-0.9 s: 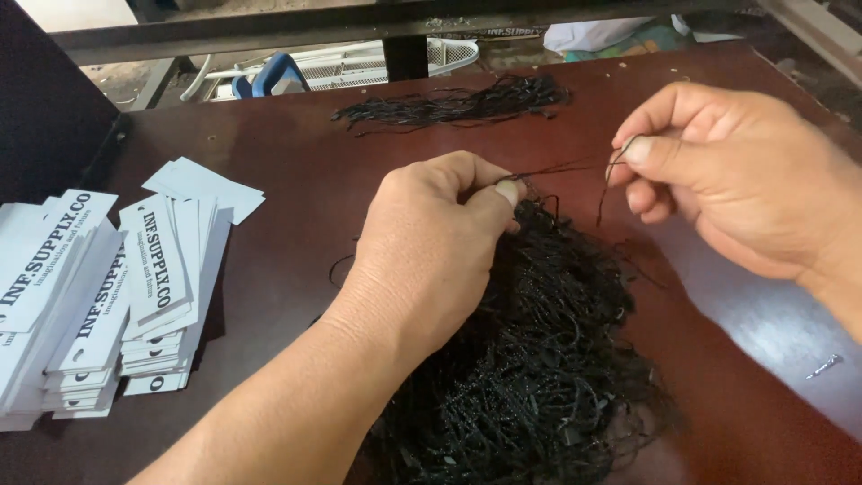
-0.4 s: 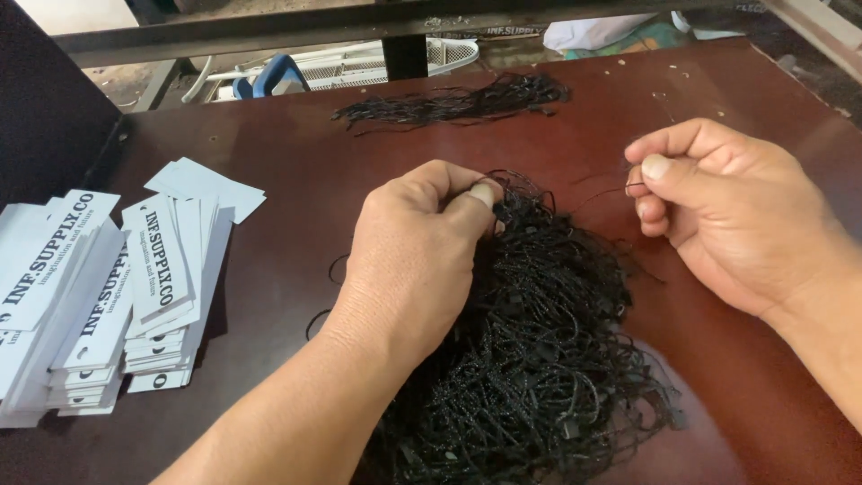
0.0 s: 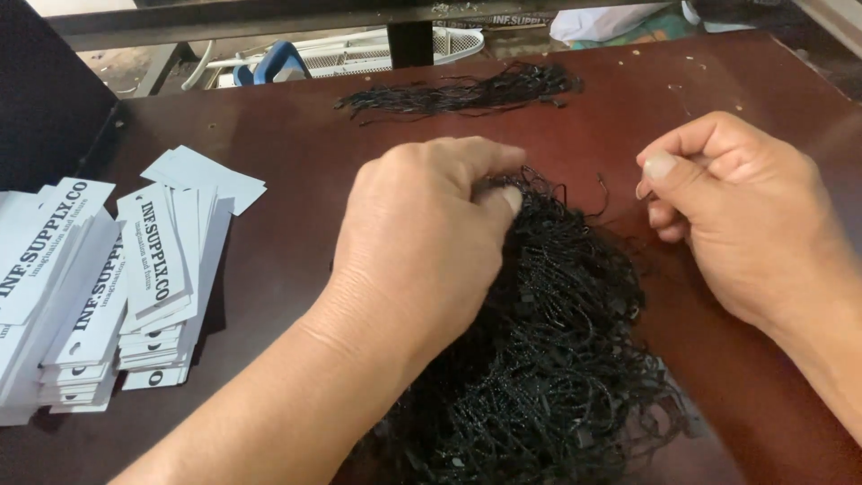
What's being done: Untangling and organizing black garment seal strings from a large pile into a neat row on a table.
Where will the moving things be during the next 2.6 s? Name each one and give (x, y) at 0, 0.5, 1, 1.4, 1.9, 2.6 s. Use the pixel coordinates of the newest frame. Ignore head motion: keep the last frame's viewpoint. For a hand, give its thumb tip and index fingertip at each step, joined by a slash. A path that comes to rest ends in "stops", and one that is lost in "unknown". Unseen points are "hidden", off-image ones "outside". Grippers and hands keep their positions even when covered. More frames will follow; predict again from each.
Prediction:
black seal string: (603, 195) (603, 195) (618, 170) (632, 143) (615, 140) (574, 104)
left hand: (504, 195)/(519, 160) (518, 171)/(544, 165) (569, 129)/(553, 124) (585, 130)/(572, 172) (646, 154)/(629, 141) (521, 124)/(523, 146)
right hand: (648, 158)/(650, 165) (642, 183)/(634, 163) (548, 167)/(538, 178) (633, 35)/(614, 44) (581, 56)/(574, 56) (634, 74)/(642, 82)

